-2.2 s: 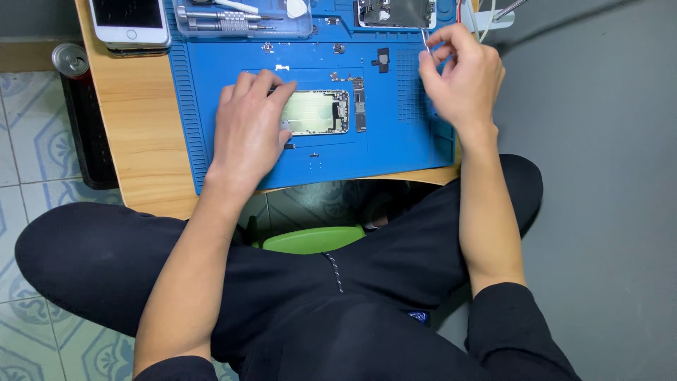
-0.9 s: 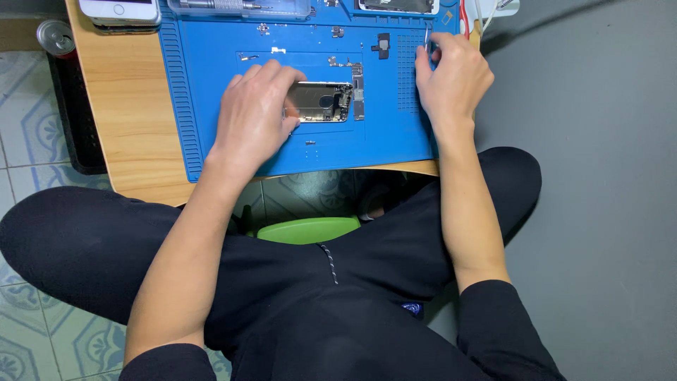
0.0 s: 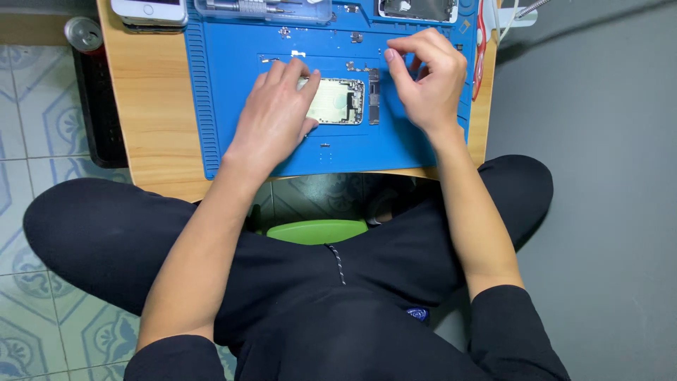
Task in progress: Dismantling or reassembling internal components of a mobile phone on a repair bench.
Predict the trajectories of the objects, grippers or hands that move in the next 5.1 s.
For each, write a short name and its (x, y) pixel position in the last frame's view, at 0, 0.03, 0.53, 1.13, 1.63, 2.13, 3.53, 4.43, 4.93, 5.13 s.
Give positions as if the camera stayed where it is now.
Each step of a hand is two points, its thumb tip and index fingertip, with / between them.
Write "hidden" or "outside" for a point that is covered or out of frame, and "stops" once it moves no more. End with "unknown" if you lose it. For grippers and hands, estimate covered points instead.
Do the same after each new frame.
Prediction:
small blue screwdriver: hidden hidden hidden hidden (387, 103) (359, 111) (340, 111) (330, 116) (332, 113) (333, 112)
left hand: (308, 119)/(314, 72) (308, 119)/(314, 72) (309, 117)/(313, 99) (311, 113)/(307, 113) (313, 114)/(314, 113) (315, 118)/(322, 110) (317, 116)/(315, 115) (318, 113)/(316, 108) stops
right hand: (389, 49)/(388, 46) (383, 48)/(381, 45) outside outside (379, 105)/(381, 98) (356, 118)/(361, 94) (336, 118)/(342, 98) (330, 122)/(326, 110) (331, 125)/(327, 110) (335, 122)/(330, 103)

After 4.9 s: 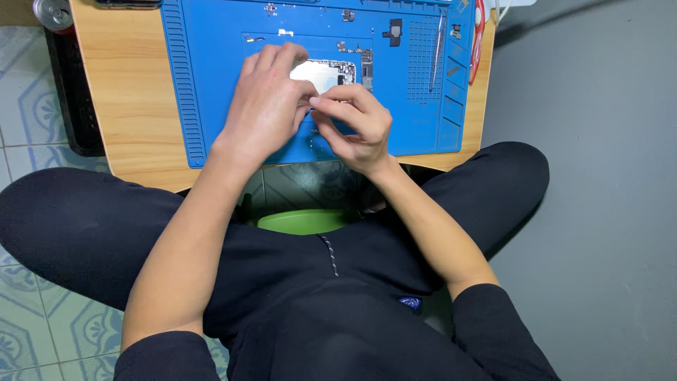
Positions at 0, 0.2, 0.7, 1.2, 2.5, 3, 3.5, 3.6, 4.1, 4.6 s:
small blue screwdriver: (321, 102) (322, 101) (321, 104) (325, 102) (335, 36) (337, 34) (341, 31) stops
left hand: (307, 102)/(307, 96) (307, 102)/(306, 94) (306, 103)/(309, 89) (306, 103)/(309, 90) (333, 88)/(309, 45) (334, 83)/(308, 44) (334, 79)/(307, 45) (334, 80)/(307, 45) (336, 78)/(309, 39) (336, 79)/(310, 36)
right hand: (319, 115)/(315, 99) (324, 113)/(318, 92) (324, 109)/(319, 93) (327, 110)/(323, 85) (328, 43)/(334, 7) (328, 42)/(335, 6) (332, 39)/(345, 4) stops

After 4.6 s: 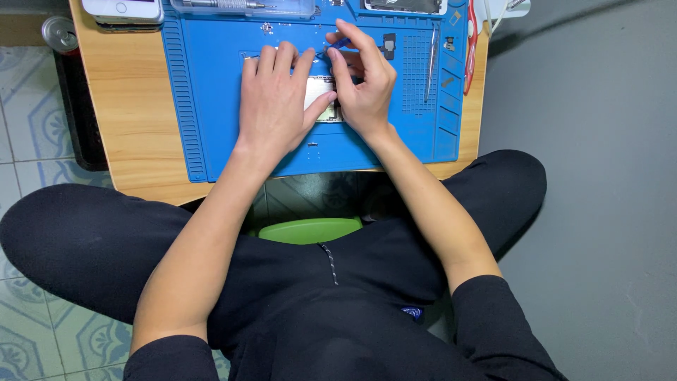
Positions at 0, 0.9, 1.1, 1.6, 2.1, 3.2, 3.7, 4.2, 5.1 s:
small blue screwdriver: (337, 45) (359, 39) (370, 36) (374, 39) (375, 41) (373, 43) stops
left hand: (332, 90)/(305, 50) (334, 90)/(305, 54) (331, 85)/(303, 51) (334, 88)/(307, 57) (333, 87)/(307, 52) (332, 87)/(307, 60) (329, 87)/(303, 64) stops
right hand: (329, 53)/(339, 21) (347, 45)/(364, 13) (357, 42)/(380, 10) (361, 46)/(384, 14) (362, 46)/(385, 16) (359, 49)/(382, 19) stops

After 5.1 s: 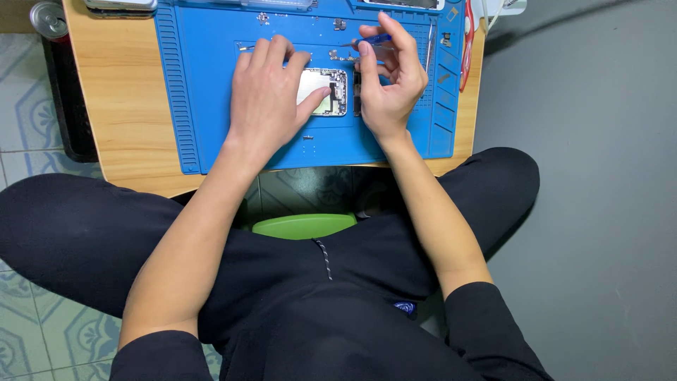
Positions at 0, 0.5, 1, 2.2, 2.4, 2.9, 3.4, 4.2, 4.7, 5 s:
metal tweezers: (429, 56) (429, 56) (429, 56) (429, 56) (429, 56) (429, 56) (429, 56) (417, 57) (412, 99) (410, 103)
small blue screwdriver: (372, 40) (371, 42) (369, 42) (385, 30) outside outside outside hidden hidden hidden
left hand: (325, 86)/(302, 59) (334, 92)/(309, 59) (329, 87)/(303, 54) (292, 111)/(296, 70) (291, 110)/(296, 72) (287, 107)/(290, 69) (283, 107)/(296, 73) (299, 93)/(300, 80) (300, 89)/(301, 77) (299, 95)/(304, 64)
right hand: (359, 47)/(383, 16) (359, 47)/(381, 17) (357, 48)/(380, 18) (370, 30)/(382, 22) (327, 3)/outside outside outside (418, 35)/(428, 46) (417, 81)/(424, 93) (410, 84)/(424, 98)

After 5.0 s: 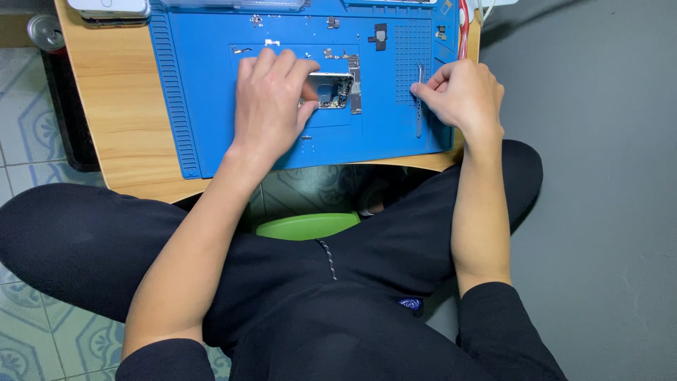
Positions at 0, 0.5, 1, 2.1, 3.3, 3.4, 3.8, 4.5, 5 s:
left hand: (309, 98)/(313, 67) (306, 95)/(308, 79) (312, 103)/(309, 85) (310, 98)/(315, 71) (303, 93)/(319, 65) (302, 93)/(319, 65) (308, 100)/(318, 70) stops
right hand: (418, 81)/(433, 96) (363, 10)/(362, 9) outside (337, 85)/(351, 73) (335, 85)/(348, 75) (335, 85)/(348, 75) (334, 85)/(346, 74) (332, 84)/(342, 75) (332, 84)/(342, 77)

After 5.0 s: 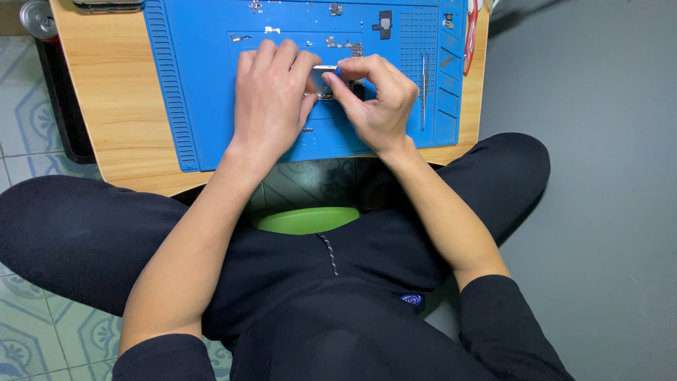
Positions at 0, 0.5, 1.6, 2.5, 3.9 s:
small blue screwdriver: (338, 73) (332, 73) hidden (328, 74) (328, 59)
right hand: (330, 74)/(340, 66) (327, 74)/(332, 60) (321, 72)/(320, 63) (328, 65)/(327, 56) (328, 66)/(323, 47)

